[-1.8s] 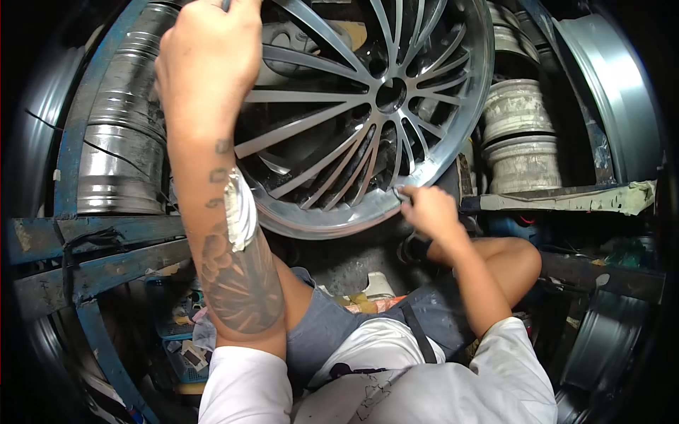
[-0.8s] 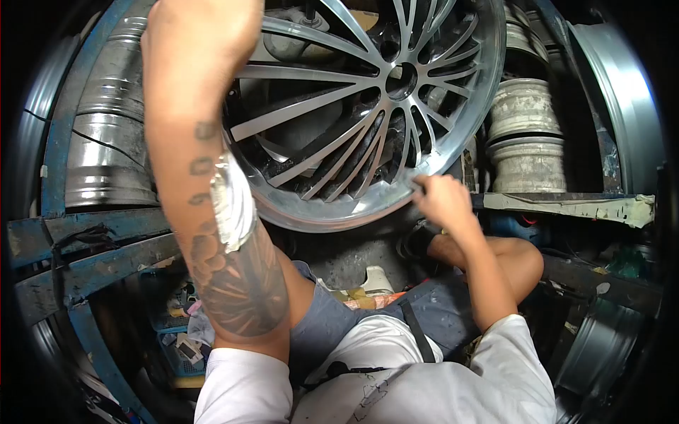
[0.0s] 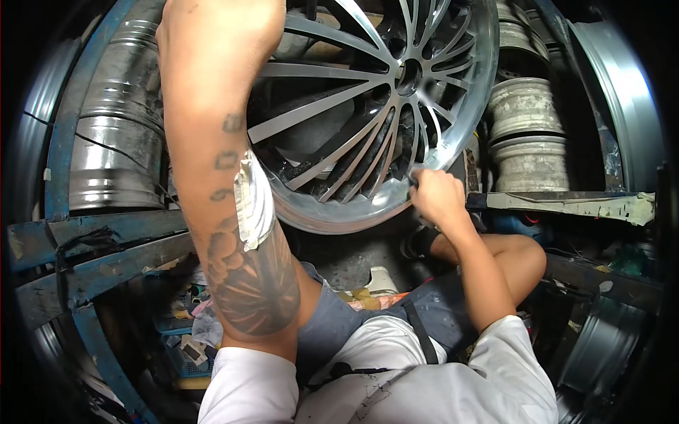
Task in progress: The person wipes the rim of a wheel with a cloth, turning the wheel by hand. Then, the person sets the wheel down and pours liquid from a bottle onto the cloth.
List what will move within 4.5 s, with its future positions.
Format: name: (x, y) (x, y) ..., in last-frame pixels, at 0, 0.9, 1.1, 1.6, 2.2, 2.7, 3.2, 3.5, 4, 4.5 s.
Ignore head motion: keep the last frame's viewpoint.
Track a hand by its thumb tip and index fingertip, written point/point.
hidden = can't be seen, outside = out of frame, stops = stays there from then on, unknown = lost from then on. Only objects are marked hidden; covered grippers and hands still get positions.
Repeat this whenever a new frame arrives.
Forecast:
silver multi-spoke alloy wheel: (386, 84) (415, 81) (412, 81) (417, 83) (414, 82) (407, 83) (410, 86) (415, 87) (414, 82) (415, 81)
stained grey-white cloth: (415, 180) (430, 172) (428, 172) (430, 175) (420, 178) (415, 183) (416, 185) (432, 175) (428, 171) (418, 179)
right hand: (424, 184)/(423, 174) (433, 182)/(430, 172) (437, 180)/(432, 175) (436, 175)/(433, 173) (424, 189)/(422, 182) (423, 202)/(417, 187) (419, 198)/(421, 187) (432, 181)/(433, 172) (431, 180)/(430, 168) (422, 188)/(424, 176)

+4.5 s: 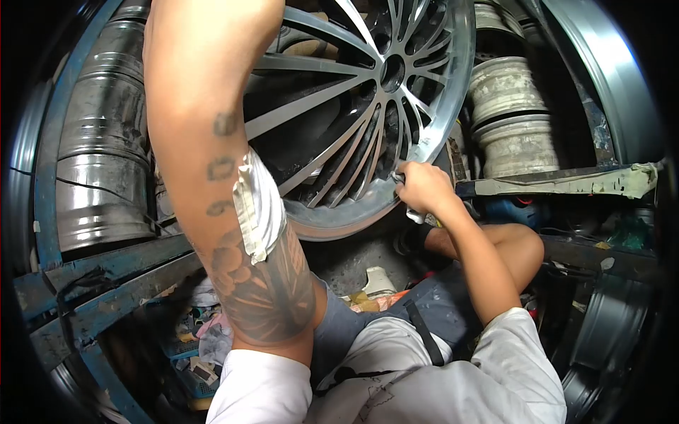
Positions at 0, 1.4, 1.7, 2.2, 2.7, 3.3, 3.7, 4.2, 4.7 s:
silver multi-spoke alloy wheel: (373, 83) (357, 86) (353, 84) (352, 84) (373, 87) (371, 82) (371, 86) (370, 86) (365, 85)
stained grey-white cloth: (400, 178) (394, 179) (378, 189) (393, 180) (405, 182) (390, 191) (402, 175) (401, 183) (404, 188)
left hand: outside outside/(158, 12) outside/(160, 8) outside/(158, 8) outside/(182, 18) outside outside outside outside
right hand: (405, 186)/(406, 174) (402, 194)/(397, 188) (391, 201)/(387, 199) (399, 197)/(392, 191) (411, 191)/(407, 187) (399, 201)/(399, 186) (403, 188)/(403, 176) (404, 194)/(404, 179) (404, 202)/(403, 190)

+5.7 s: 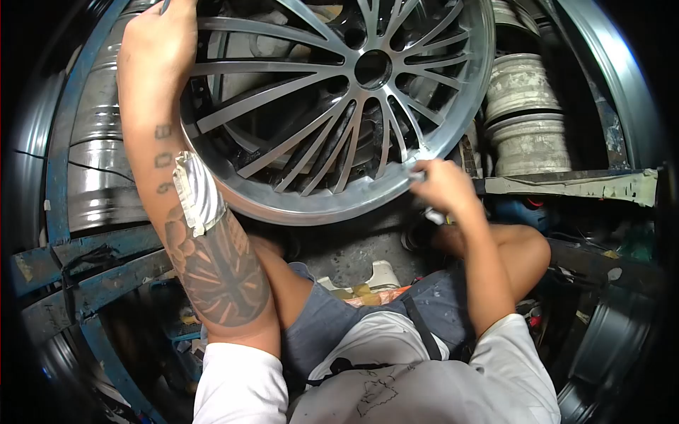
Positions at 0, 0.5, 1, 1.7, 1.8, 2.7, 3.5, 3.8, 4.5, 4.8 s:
silver multi-spoke alloy wheel: (355, 75) (355, 81) (353, 83) (344, 84) (349, 87) (365, 73) (359, 78) (366, 75) (368, 70) (360, 72)
stained grey-white cloth: (418, 177) (409, 186) (386, 196) (392, 194) (429, 169) (427, 171) (398, 194) (492, 142) (490, 107) (480, 96)
left hand: outside outside/(199, 10) outside outside outside/(201, 0) outside/(182, 23) outside/(178, 26) outside/(176, 37) outside/(156, 25) (141, 27)/(143, 65)
right hand: (415, 186)/(415, 172) (411, 192)/(410, 179) (392, 207)/(393, 189) (399, 209)/(398, 192) (432, 177)/(430, 160) (431, 182)/(432, 167) (400, 205)/(400, 193) (483, 146)/(479, 126) (507, 90)/(502, 88) (501, 82)/(495, 78)

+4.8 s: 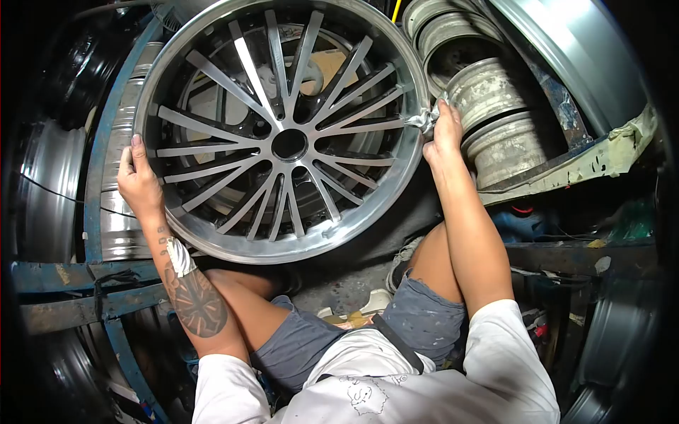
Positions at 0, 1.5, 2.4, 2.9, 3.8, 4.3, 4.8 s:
silver multi-spoke alloy wheel: (285, 137) (311, 143) (310, 138) (317, 141) (308, 130) (312, 130) (312, 135)
stained grey-white cloth: (425, 120) (458, 115) (435, 133) (454, 120) (450, 94) (442, 113) (449, 130)
left hand: (137, 133)/(144, 153) (148, 134)/(159, 150) (142, 150)/(149, 169) (148, 130)/(152, 152) (152, 111)/(151, 120) (151, 115)/(152, 116) (157, 129)/(152, 134)
right hand: (442, 100)/(439, 96) (478, 95)/(478, 92) (454, 128)/(452, 126) (470, 104)/(479, 103) (458, 73)/(446, 74) (456, 93)/(460, 90) (466, 115)/(469, 110)

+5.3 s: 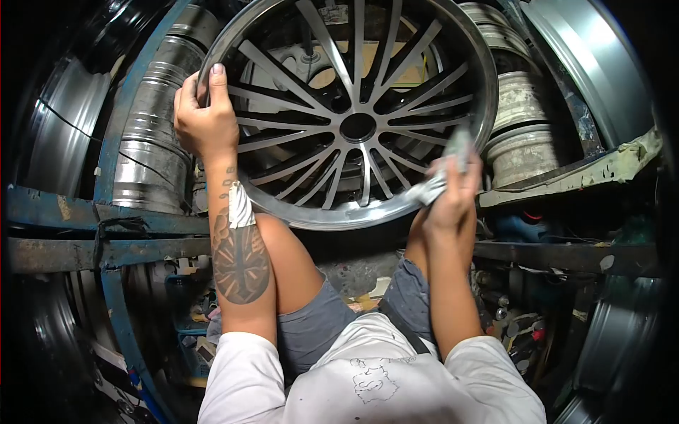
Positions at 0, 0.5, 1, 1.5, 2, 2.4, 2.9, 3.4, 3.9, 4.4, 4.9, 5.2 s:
stained grey-white cloth: (448, 167) (390, 197) (371, 199) (394, 183) (405, 165) (392, 170) (429, 205) (439, 206) (416, 222) (432, 217) (445, 221) (432, 221)
left hand: (220, 66)/(206, 73) (219, 63)/(212, 68) (196, 79)/(182, 72) (395, 161)/(383, 143) (408, 169)/(406, 160) (374, 149)/(392, 147) (424, 191)/(428, 189) (426, 211)/(437, 213) (412, 184)/(425, 192) (430, 201)/(435, 203) (443, 213)/(443, 208) (437, 204)/(432, 205)
right hand: (452, 157)/(463, 140) (393, 182)/(376, 164) (376, 178)/(356, 160) (398, 169)/(395, 163) (416, 160)/(413, 166) (399, 214)/(414, 181) (417, 254)/(430, 241) (453, 228)/(453, 224) (411, 265)/(420, 241) (427, 255)/(438, 242) (431, 252)/(473, 221) (487, 274)/(487, 273)

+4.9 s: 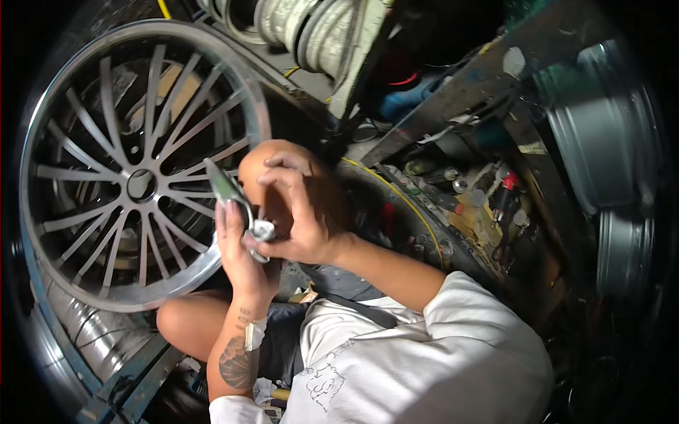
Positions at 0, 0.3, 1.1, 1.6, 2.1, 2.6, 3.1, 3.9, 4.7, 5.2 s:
stained grey-white cloth: (238, 207) (226, 219) (221, 221) (311, 258) (391, 285) (260, 245) (262, 300) (270, 314) (278, 321) (260, 320)
clear plastic bottle: (423, 167) (423, 167) (434, 168) (418, 179) (410, 186) (334, 220) (290, 300) (303, 305) (296, 297) (407, 186)
left hand: (226, 203)/(237, 190) (209, 205)/(218, 203) (200, 209)/(210, 201) (372, 295)/(398, 290) (368, 291)/(380, 273) (262, 250)/(258, 221) (271, 309)/(256, 285) (281, 330)/(260, 305) (285, 330)/(277, 305) (258, 320)/(255, 299)
right hand: (251, 247)/(263, 178) (390, 176)/(391, 175) (438, 162)/(450, 157) (420, 175)/(432, 167) (399, 193)/(413, 182) (342, 240)/(337, 188) (314, 315)/(302, 278) (308, 318)/(316, 277) (316, 307)/(307, 275) (421, 199)/(409, 166)

